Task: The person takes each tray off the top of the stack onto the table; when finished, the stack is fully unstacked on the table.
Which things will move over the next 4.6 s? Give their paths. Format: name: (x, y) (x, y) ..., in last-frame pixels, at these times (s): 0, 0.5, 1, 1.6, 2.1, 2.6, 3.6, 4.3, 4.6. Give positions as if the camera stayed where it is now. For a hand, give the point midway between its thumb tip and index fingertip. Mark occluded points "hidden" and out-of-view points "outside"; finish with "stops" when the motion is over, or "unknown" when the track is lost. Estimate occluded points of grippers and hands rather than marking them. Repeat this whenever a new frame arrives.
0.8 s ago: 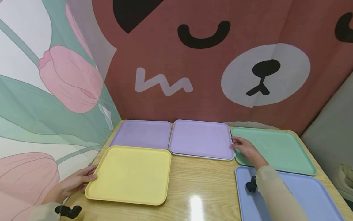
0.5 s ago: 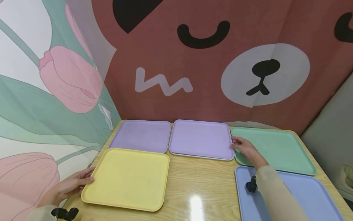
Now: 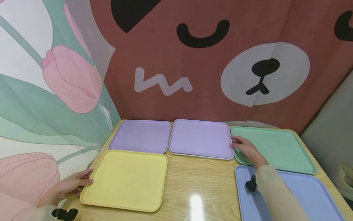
left hand: (95, 176) (94, 174) (107, 160) (134, 147) (152, 141) (164, 136) (173, 137) stops

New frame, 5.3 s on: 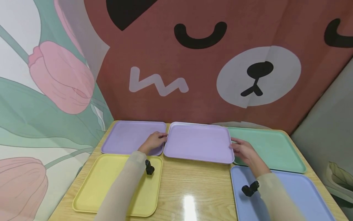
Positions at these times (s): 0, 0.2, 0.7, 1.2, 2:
light purple tray: (199, 143) (201, 147) (206, 160) (208, 173) hidden
right hand: (232, 141) (235, 146) (241, 157) (246, 169) unknown

